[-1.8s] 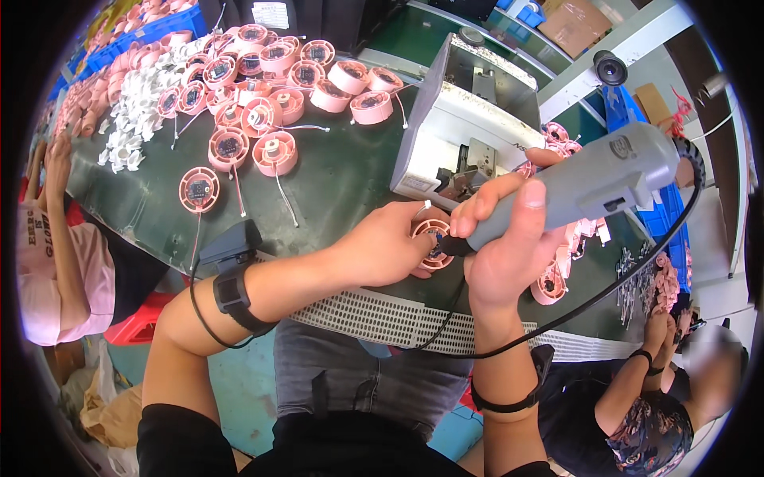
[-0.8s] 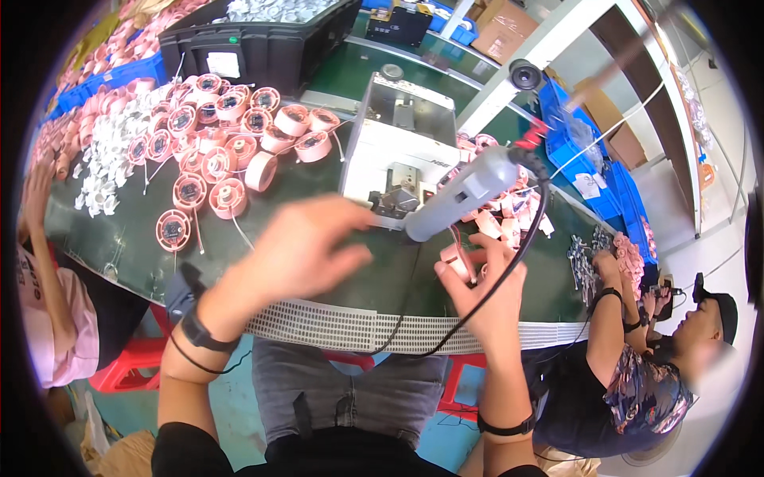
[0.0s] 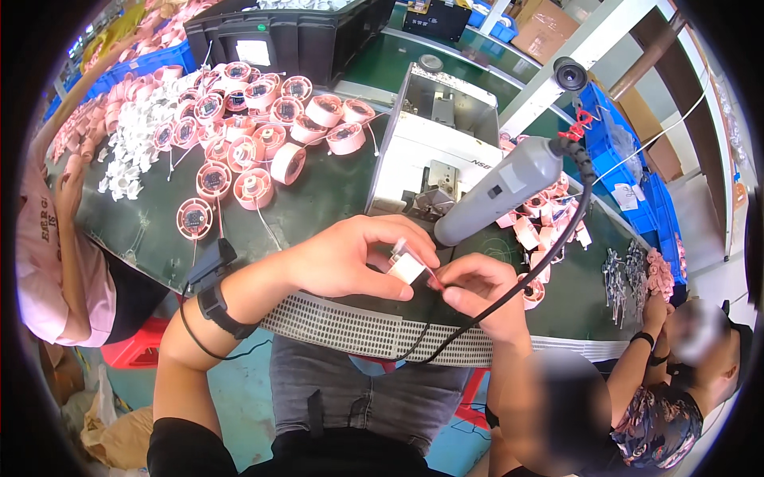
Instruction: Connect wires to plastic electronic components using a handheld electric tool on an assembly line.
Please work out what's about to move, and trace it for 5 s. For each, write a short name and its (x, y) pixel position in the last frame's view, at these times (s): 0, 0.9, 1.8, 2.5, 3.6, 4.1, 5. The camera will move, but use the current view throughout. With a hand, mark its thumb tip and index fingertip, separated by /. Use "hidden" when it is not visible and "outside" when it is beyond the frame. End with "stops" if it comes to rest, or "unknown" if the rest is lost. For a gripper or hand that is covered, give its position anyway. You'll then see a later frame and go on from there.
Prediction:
grey electric screwdriver: (501, 191) (501, 191) (501, 191) (501, 191) (571, 136) (564, 203) (529, 206)
pink round housing with wired circuit board: (408, 265) (406, 271) (424, 259) (427, 268) (406, 258) (408, 255) (408, 249)
left hand: (407, 297)/(436, 267) (413, 237)/(428, 246) (410, 249)/(437, 223) (428, 291)/(447, 237) (408, 249)/(418, 244) (408, 244)/(420, 245) (409, 241)/(418, 239)
right hand: (445, 292)/(445, 276) (417, 279)/(430, 277) (446, 271)/(443, 253) (429, 273)/(454, 256) (507, 111)/(522, 97) (488, 187)/(506, 154) (447, 208)/(469, 179)

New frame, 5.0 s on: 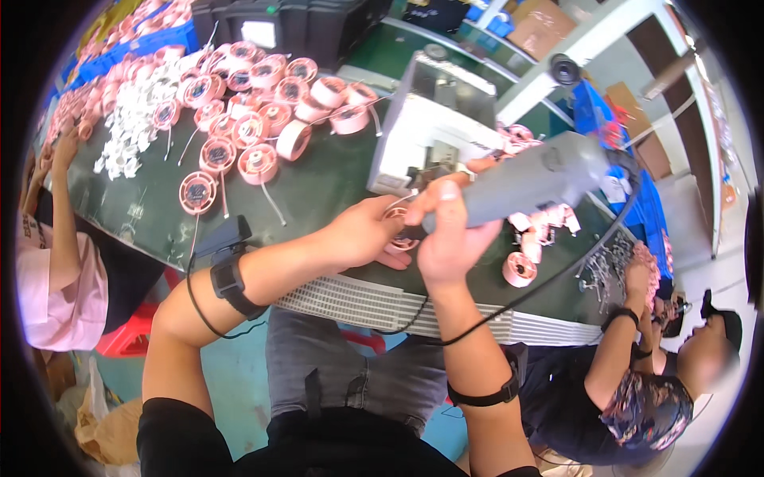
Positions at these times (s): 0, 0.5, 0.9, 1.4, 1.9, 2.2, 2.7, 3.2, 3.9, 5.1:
grey electric screwdriver: (519, 185) (522, 150) (522, 150) (522, 150) (522, 150) (522, 150) (522, 150) (522, 150) (572, 171) (521, 178)
pink round housing with wired circuit board: (530, 247) (506, 273) (423, 248) (408, 240) (412, 233) (412, 227) (418, 225) (421, 231) (403, 234) (401, 232)
left hand: (404, 218)/(412, 218) (272, 105)/(233, 66) (421, 240)/(437, 229) (394, 234)/(435, 226) (407, 208)/(430, 212) (403, 203)/(425, 207) (403, 218)/(428, 202) (418, 234)/(440, 202) (408, 229)/(416, 219) (408, 222)/(418, 222)
right hand: (444, 184)/(464, 159) (496, 280)/(514, 269) (413, 277)/(444, 258) (442, 250)/(450, 240) (421, 245)/(424, 247) (436, 243)/(449, 232) (445, 234)/(441, 224) (422, 239)/(439, 224) (528, 171)/(559, 147) (492, 167)/(489, 150)

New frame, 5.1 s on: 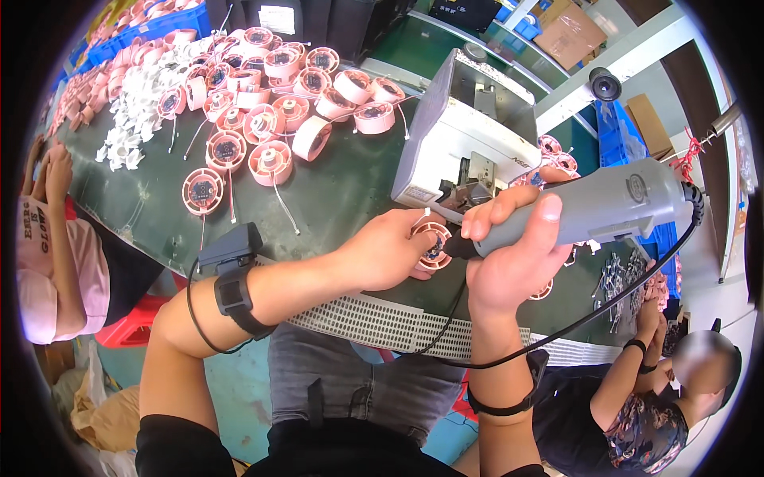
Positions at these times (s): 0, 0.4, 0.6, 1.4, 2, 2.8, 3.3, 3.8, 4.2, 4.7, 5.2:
grey electric screwdriver: (579, 210) (565, 200) (574, 202) (588, 199) (588, 199) (588, 199) (588, 199) (588, 199) (588, 199) (588, 199) (635, 194)
pink round housing with wired circuit board: (541, 286) (541, 286) (541, 286) (466, 284) (452, 284) (447, 264) (450, 250) (455, 248) (454, 257) (440, 262) (428, 256)
left hand: (438, 234)/(446, 234) (439, 233)/(443, 239) (439, 233)/(444, 235) (447, 310)/(480, 246) (437, 304)/(472, 268) (446, 235)/(469, 240) (442, 226)/(465, 226) (444, 237)/(473, 205) (447, 249)/(474, 208) (445, 264)/(454, 240) (435, 257)/(444, 241)
right hand: (548, 193)/(540, 169) (519, 189)/(517, 165) (510, 200)/(511, 174) (481, 274)/(481, 270) (492, 271)/(492, 263) (468, 287)/(470, 292) (484, 277)/(505, 265) (466, 264)/(472, 247) (458, 266)/(475, 246) (524, 236)/(569, 232) (611, 189)/(598, 157)

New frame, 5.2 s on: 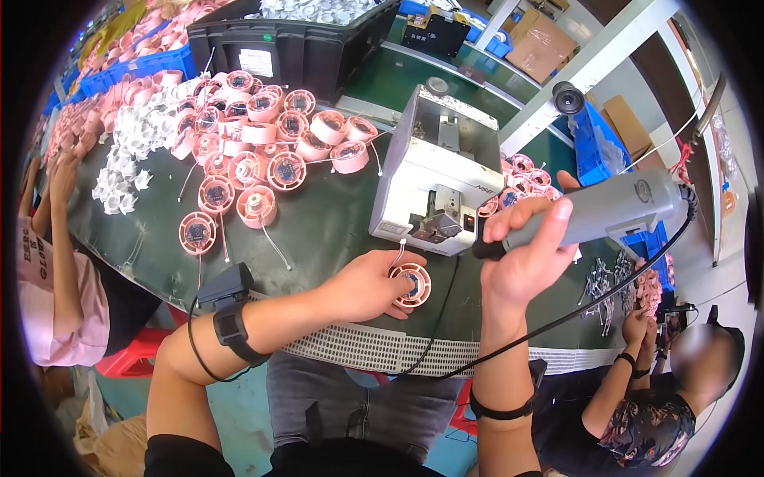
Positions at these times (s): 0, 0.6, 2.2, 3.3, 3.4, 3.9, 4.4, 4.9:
grey electric screwdriver: (591, 211) (570, 179) (502, 262) (536, 202) stops
pink round housing with wired circuit board: (408, 284) (410, 283) (371, 278) (247, 177) stops
left hand: (415, 284)/(423, 268) (416, 280)/(423, 268) (379, 262)/(380, 257) (418, 266)/(427, 263) (417, 272)/(428, 264) (407, 324)/(436, 277) (401, 236)/(424, 251) (402, 241)/(423, 242)
right hand: (572, 207)/(560, 176) (535, 159)/(527, 145) (505, 276)/(468, 245) (433, 292)/(437, 265) (431, 291)/(435, 265) (437, 300)/(423, 299) (429, 299)/(436, 296) (444, 280)/(456, 271)

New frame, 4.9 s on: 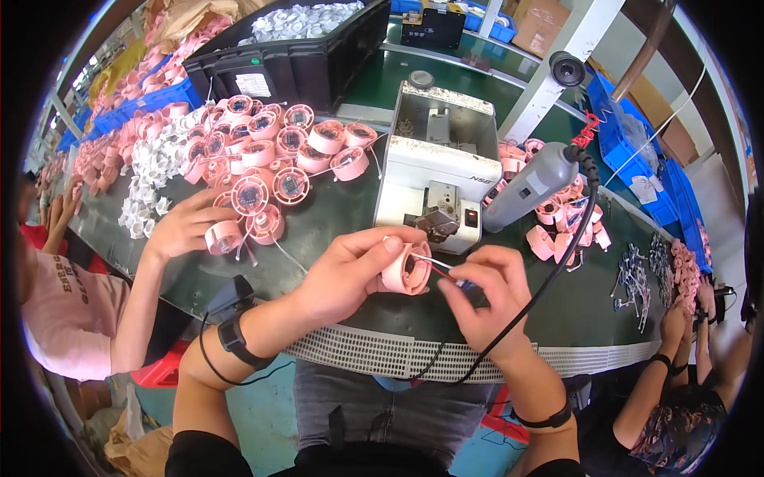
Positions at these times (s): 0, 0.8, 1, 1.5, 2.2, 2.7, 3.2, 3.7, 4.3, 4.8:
grey electric screwdriver: (532, 186) (532, 186) (532, 186) (529, 183) (542, 134) (542, 214) (511, 230) (516, 247) (528, 182) (528, 182)
pink round housing with wired circuit board: (407, 267) (427, 278) (437, 281) (423, 287) (422, 281) (426, 278) (425, 279) (386, 272) hidden hidden
pink round housing with wired circuit board: hidden hidden hidden hidden hidden hidden hidden hidden (534, 256) (445, 314)
left hand: (397, 242)/(424, 241) (420, 283)/(444, 240) (436, 296)/(447, 230) (430, 277)/(438, 268) (426, 271)/(434, 267) (425, 268)/(436, 270) (425, 268)/(436, 270) (388, 261)/(386, 257) (419, 309)/(413, 299) (445, 313)/(469, 293)
right hand: (448, 280)/(459, 270) (436, 289)/(444, 276) (442, 282)/(456, 266) (500, 204)/(538, 179) (483, 132)/(494, 111) (479, 206)/(496, 166) (458, 228)/(473, 198) (490, 260)/(490, 216) (524, 269)/(541, 257) (472, 327)/(490, 307)

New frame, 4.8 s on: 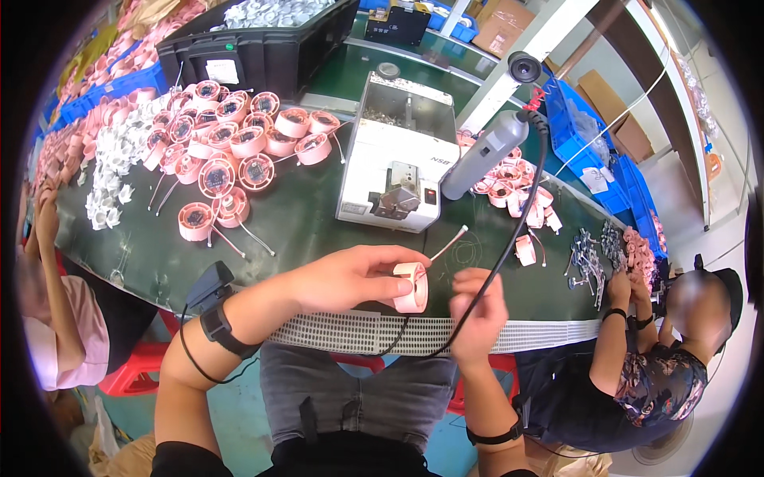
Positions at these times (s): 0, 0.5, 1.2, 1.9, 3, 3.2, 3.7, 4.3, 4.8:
grey electric screwdriver: (486, 155) (486, 155) (486, 155) (486, 155) (486, 155) (486, 155) (558, 180) (493, 122) (491, 193)
pink round housing with wired circuit board: (409, 287) (401, 276) (396, 273) (401, 247) (406, 252) (400, 265) (393, 263) (389, 263) (385, 258)
left hand: (410, 285)/(431, 268) (396, 247)/(427, 256) (397, 239)/(416, 251) (389, 233)/(410, 220) (404, 262)/(417, 217) (410, 269)/(416, 237) (399, 260)/(411, 246) (393, 258)/(399, 248) (390, 250)/(395, 248)
right hand: (436, 300)/(451, 280) (443, 273)/(438, 259) (406, 271)/(412, 261) (438, 252)/(436, 241) (407, 261)/(423, 226) (413, 262)/(424, 232) (529, 171)/(536, 144) (462, 111)/(465, 100) (461, 192)/(462, 164)

